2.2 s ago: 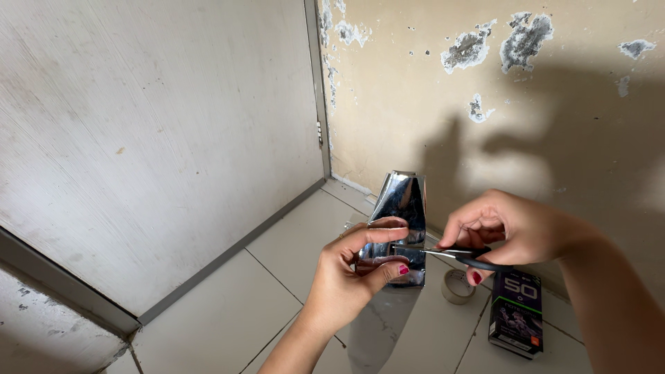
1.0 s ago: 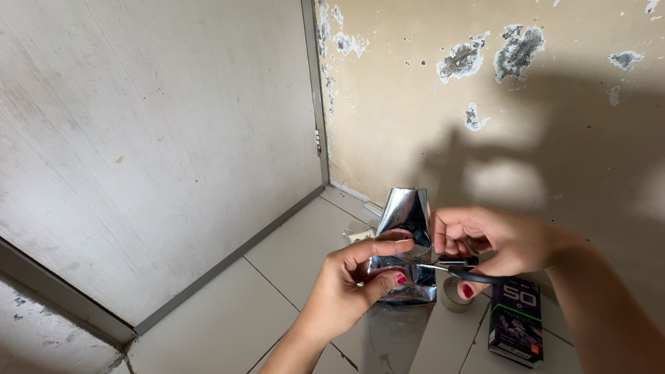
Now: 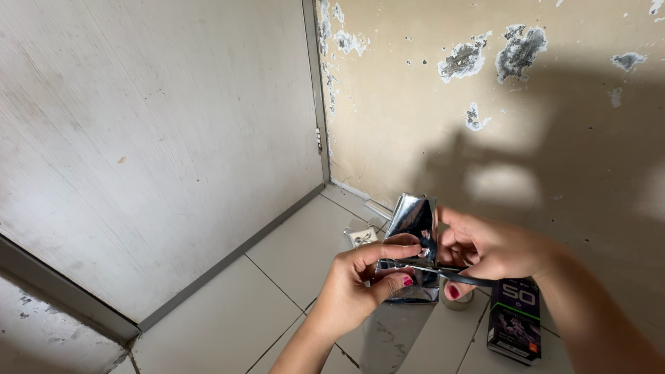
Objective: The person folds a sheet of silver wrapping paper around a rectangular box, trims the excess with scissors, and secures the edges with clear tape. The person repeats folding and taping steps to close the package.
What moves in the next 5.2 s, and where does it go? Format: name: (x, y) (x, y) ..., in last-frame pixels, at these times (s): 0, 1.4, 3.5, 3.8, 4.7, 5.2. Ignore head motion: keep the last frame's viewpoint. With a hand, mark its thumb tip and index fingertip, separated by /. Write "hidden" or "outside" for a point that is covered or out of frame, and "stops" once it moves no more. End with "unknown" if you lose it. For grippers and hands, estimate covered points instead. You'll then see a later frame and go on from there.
box wrapped in silver paper: (399, 314) (398, 315) (351, 252) (348, 257) (378, 280) (391, 251)
black-handled scissors: (445, 272) (433, 275) hidden (412, 304) (424, 316) (424, 316)
small piece of silver paper: hidden hidden (305, 177) (301, 176) (310, 213) (357, 291)
left hand: (404, 281)/(416, 251) (404, 283)/(417, 255) (333, 213)/(313, 178) (329, 211)/(311, 180) (330, 234)/(322, 219) (360, 238)/(350, 218)
right hand: (450, 285)/(416, 227) (437, 290)/(426, 249) (428, 287)/(425, 281) (416, 282)/(413, 277) (371, 261)/(375, 248) (391, 241)/(396, 216)

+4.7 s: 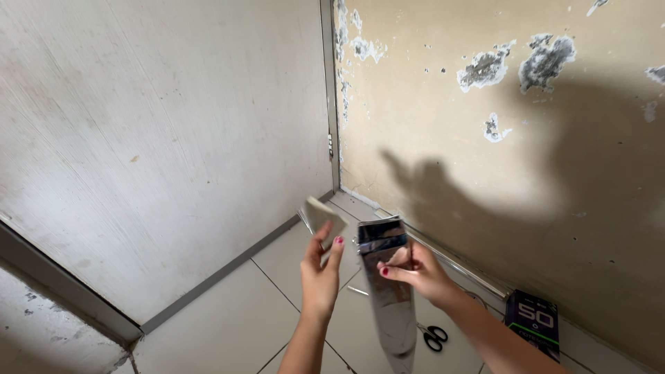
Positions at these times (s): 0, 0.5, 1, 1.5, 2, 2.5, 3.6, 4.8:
box wrapped in silver paper: (390, 293) (406, 264) (406, 277) (406, 276) (408, 284) (410, 289) (417, 298) (416, 293)
small piece of silver paper: (322, 219) (370, 307) hidden hidden hidden hidden hidden hidden
left hand: (342, 242)/(334, 226) (376, 250)/(366, 227) (383, 249)/(392, 234) (382, 244)/(367, 222) (396, 252)/(389, 241) (393, 263)/(398, 260) (392, 257)/(398, 245) (395, 245)/(410, 236)
right hand: (383, 272)/(388, 258) (407, 254)/(413, 227) (407, 270)/(439, 224) (410, 269)/(444, 219) (414, 270)/(444, 221) (415, 278)/(438, 228) (419, 268)/(420, 245) (423, 261)/(440, 215)

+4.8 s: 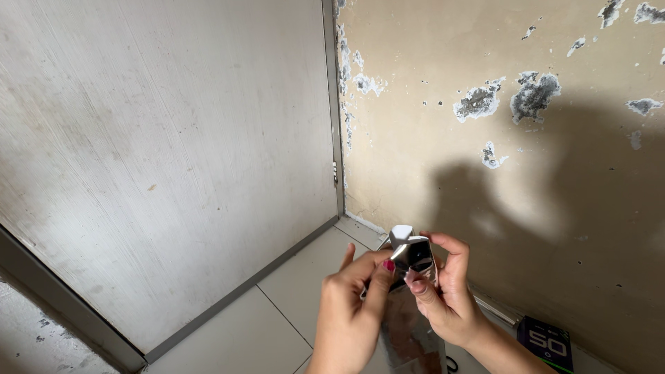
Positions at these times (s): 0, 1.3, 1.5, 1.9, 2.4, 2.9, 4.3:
box wrapped in silver paper: (408, 312) (406, 315) (408, 311) (419, 297) (417, 306) (413, 309) (409, 318)
left hand: (387, 266)/(400, 257) (386, 276)/(388, 238) (400, 280)/(369, 231) (417, 295)/(371, 240) (402, 277)/(411, 268) (396, 278)/(404, 265) (379, 267)/(386, 254)
right hand: (415, 282)/(429, 239) (403, 301)/(429, 237) (416, 286)/(438, 232) (438, 262)/(454, 221) (427, 275)/(445, 237) (424, 275)/(431, 246) (401, 263)/(387, 251)

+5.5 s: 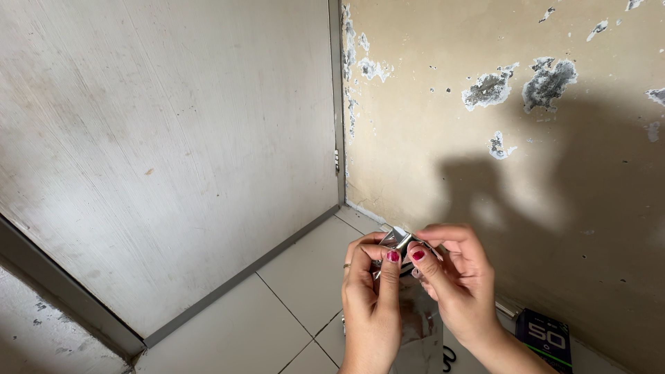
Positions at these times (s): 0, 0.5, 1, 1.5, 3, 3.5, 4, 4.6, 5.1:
box wrapped in silver paper: (416, 312) (410, 311) (412, 309) (400, 297) (410, 303) (411, 302) (418, 303) (411, 307) (413, 304)
left hand: (392, 255)/(396, 263) (393, 258)/(394, 244) (404, 278)/(369, 246) (365, 259)/(349, 242) (376, 265)/(368, 259) (385, 266)/(374, 258) (390, 268)/(378, 262) (386, 265)/(378, 264) (391, 271)/(381, 269)
right hand: (418, 255)/(419, 236) (411, 262)/(403, 243) (425, 252)/(418, 234) (418, 260)/(419, 235) (428, 268)/(421, 253) (431, 266)/(429, 251) (433, 264)/(433, 249) (420, 249)/(414, 249) (433, 246)/(416, 244)

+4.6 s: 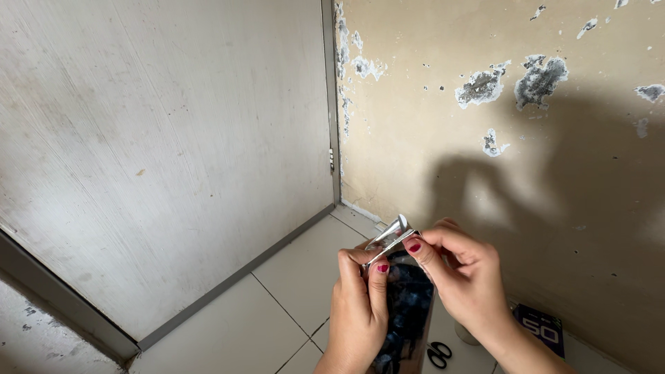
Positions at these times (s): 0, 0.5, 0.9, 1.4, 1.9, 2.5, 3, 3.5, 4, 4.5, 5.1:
left hand: (380, 262)/(372, 262) (386, 268)/(375, 266) (390, 272)/(382, 268) (374, 259)/(381, 263) (381, 250)/(388, 253) (388, 252)/(397, 250) (395, 253)/(402, 255) (398, 258)/(406, 263) (395, 257)/(396, 247) (400, 258)/(401, 262) (394, 257)/(397, 262)
right hand: (413, 246)/(408, 246) (427, 243)/(410, 241) (420, 247)/(418, 237) (414, 254)/(402, 233) (418, 253)/(406, 235) (419, 252)/(410, 235) (423, 251)/(416, 236) (423, 252)/(413, 239) (428, 252)/(419, 241) (424, 256)/(417, 247) (421, 258)/(419, 251)

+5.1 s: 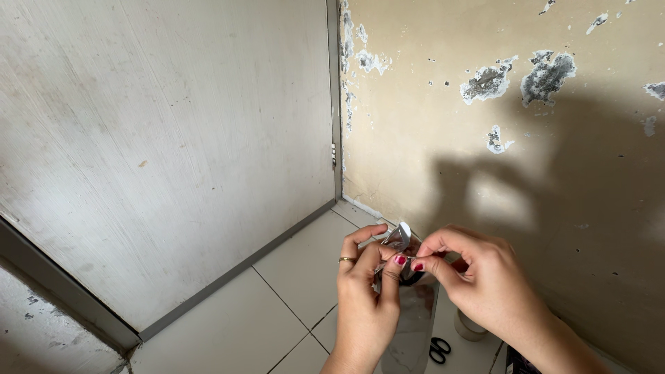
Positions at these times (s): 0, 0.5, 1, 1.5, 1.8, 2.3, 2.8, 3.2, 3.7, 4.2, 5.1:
box wrapped in silver paper: (414, 306) (416, 307) (393, 288) (401, 300) (382, 295) (404, 309) (407, 308) (404, 305) (404, 304) (400, 308) (399, 316)
left hand: (397, 256)/(400, 262) (397, 256)/(397, 257) (372, 239)/(366, 231) (382, 245)/(379, 225) (364, 240)/(366, 238) (386, 259)/(388, 258) (383, 254)/(380, 250) (390, 257)/(392, 247) (397, 263)/(397, 248) (384, 252)/(388, 238) (387, 263)/(392, 252)
right hand: (425, 258)/(422, 251) (418, 247)/(417, 237) (374, 301)/(385, 225) (419, 311)/(408, 224) (415, 266)/(405, 215) (407, 248)/(399, 245) (404, 256)/(402, 240) (410, 257)/(404, 237) (414, 256)/(412, 246) (410, 264)/(406, 256) (408, 265)/(406, 261)

